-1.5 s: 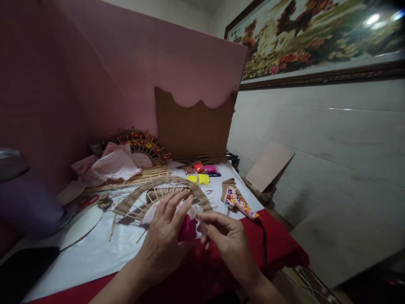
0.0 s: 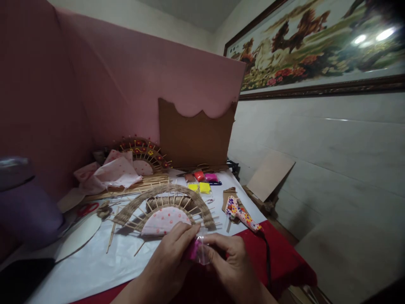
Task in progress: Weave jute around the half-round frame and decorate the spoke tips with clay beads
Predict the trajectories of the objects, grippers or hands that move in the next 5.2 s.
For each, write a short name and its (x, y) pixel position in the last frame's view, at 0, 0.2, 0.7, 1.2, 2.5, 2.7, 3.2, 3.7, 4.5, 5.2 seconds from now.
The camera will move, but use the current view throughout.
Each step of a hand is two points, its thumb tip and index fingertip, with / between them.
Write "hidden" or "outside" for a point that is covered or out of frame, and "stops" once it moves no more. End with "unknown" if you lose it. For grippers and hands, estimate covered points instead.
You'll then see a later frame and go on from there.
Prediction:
clear bag of magenta clay: (197, 251) (198, 247) (196, 246) (197, 246) (194, 241) (194, 242) (196, 246) stops
small magenta clay bead: hidden hidden hidden hidden (214, 228) (216, 236) (215, 238) (213, 239) (214, 237) (215, 235)
right hand: (202, 245)/(195, 248) (204, 240)/(201, 246) (205, 244)/(198, 245) (204, 242)/(196, 243) (216, 231)/(210, 228) (216, 237)/(214, 237) (217, 238)/(220, 242) (215, 235)/(215, 245) (224, 233)/(227, 254) (217, 238)/(215, 233)

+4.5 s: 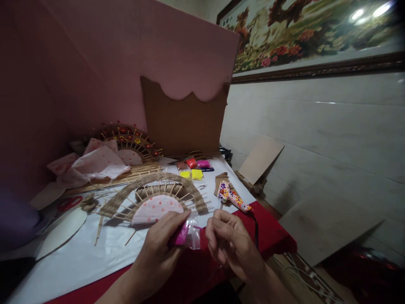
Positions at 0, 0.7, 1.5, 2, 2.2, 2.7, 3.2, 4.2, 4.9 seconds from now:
clear bag of magenta clay: (186, 234) (186, 232) (186, 234) (188, 233) (190, 235) (191, 241) (185, 233) stops
small magenta clay bead: (205, 223) (206, 221) (205, 225) hidden hidden hidden (212, 218) hidden (215, 216)
right hand: (214, 218)/(218, 237) (208, 224)/(206, 219) (206, 223)/(204, 221) (200, 230)/(196, 224) (199, 232)/(197, 227) (196, 234)/(196, 236) (215, 216)/(211, 217) (210, 218)/(208, 219) (218, 213)/(215, 215)

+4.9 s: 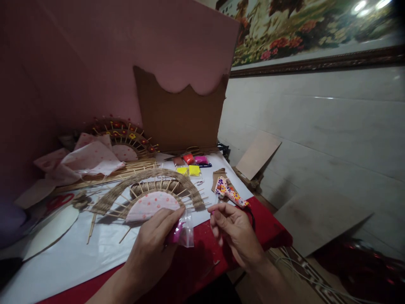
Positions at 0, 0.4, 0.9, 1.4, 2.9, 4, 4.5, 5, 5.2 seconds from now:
clear bag of magenta clay: (181, 232) (183, 232) (173, 202) (165, 205) stops
small magenta clay bead: (211, 213) (212, 209) (213, 205) (213, 202) hidden (211, 202) stops
left hand: (172, 227)/(186, 210) (173, 230)/(190, 212) (173, 205)/(180, 192) (164, 206)/(168, 193) stops
right hand: (215, 210)/(211, 212) (217, 203)/(217, 206) (214, 201)/(217, 200) (210, 201)/(211, 198) (217, 197)/(215, 199) (213, 201)/(209, 202) stops

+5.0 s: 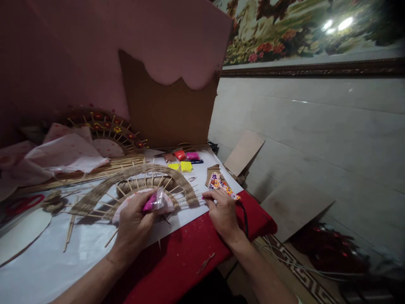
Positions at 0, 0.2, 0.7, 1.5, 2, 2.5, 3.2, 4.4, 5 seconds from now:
clear bag of magenta clay: (155, 201) (155, 201) (154, 202) (154, 201) (157, 205) (161, 210) (162, 223) (167, 222) (168, 230)
left hand: (155, 204)/(161, 191) (155, 205)/(160, 192) (155, 204)/(161, 191) (156, 204)/(161, 192) (157, 206)/(163, 194) (160, 213)/(168, 197) (178, 225)/(181, 221) (176, 228)/(181, 205) (164, 224)/(176, 199)
right hand: (210, 198)/(202, 197) (209, 198)/(203, 198) (209, 197)/(203, 196) (209, 197)/(204, 195) (215, 192)/(209, 189) (198, 200)/(193, 202) (178, 209)/(177, 213) (180, 218)/(169, 221) (167, 232)/(169, 236)

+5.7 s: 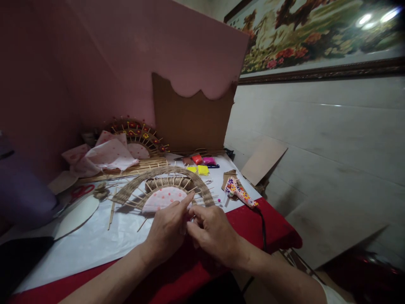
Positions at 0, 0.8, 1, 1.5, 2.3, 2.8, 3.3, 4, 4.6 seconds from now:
clear bag of magenta clay: (188, 223) (188, 221) (188, 223) (186, 213) (185, 216) (186, 221) (185, 225) (187, 222) (193, 233)
larger lump of magenta clay: hidden (193, 216) (193, 218) (221, 184) hidden hidden hidden (220, 219) (222, 216)
left hand: (181, 219)/(192, 194) (187, 219)/(196, 197) (187, 221)/(197, 199) (189, 214)/(193, 196) (194, 217)/(197, 199) (195, 224)/(200, 203) (192, 228)/(200, 206) (205, 228)/(209, 214) (198, 214)/(199, 218)
right hand: (192, 224)/(190, 229) (192, 218)/(185, 220) (194, 223)/(190, 227) (223, 181)/(222, 186) (212, 213)/(199, 216) (197, 231)/(191, 228) (189, 243)/(184, 232) (199, 216)/(200, 220) (201, 213)/(202, 216)

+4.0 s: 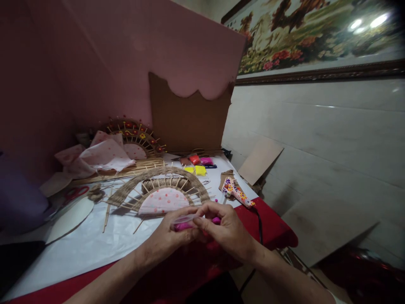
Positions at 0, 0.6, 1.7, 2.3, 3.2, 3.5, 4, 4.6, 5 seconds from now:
clear bag of magenta clay: (184, 224) (189, 235) (187, 235) (97, 235) stops
larger lump of magenta clay: (216, 220) (219, 217) (220, 218) (234, 201) (202, 207) (191, 209) (188, 205) (184, 201) (181, 198)
left hand: (202, 229)/(206, 215) (195, 216)/(196, 219) (190, 211)/(190, 217) (122, 208)/(121, 206) (202, 208)/(199, 210) (199, 207)/(203, 203) (195, 204)/(195, 200) (194, 203)/(196, 198) (189, 199)/(189, 196)
right hand: (196, 217)/(196, 222) (197, 214)/(199, 217) (199, 213)/(200, 221) (234, 193)/(229, 195) (207, 218)/(205, 216) (205, 216)/(204, 222) (221, 201)/(214, 206) (218, 164)/(217, 165) (210, 156)/(212, 154)

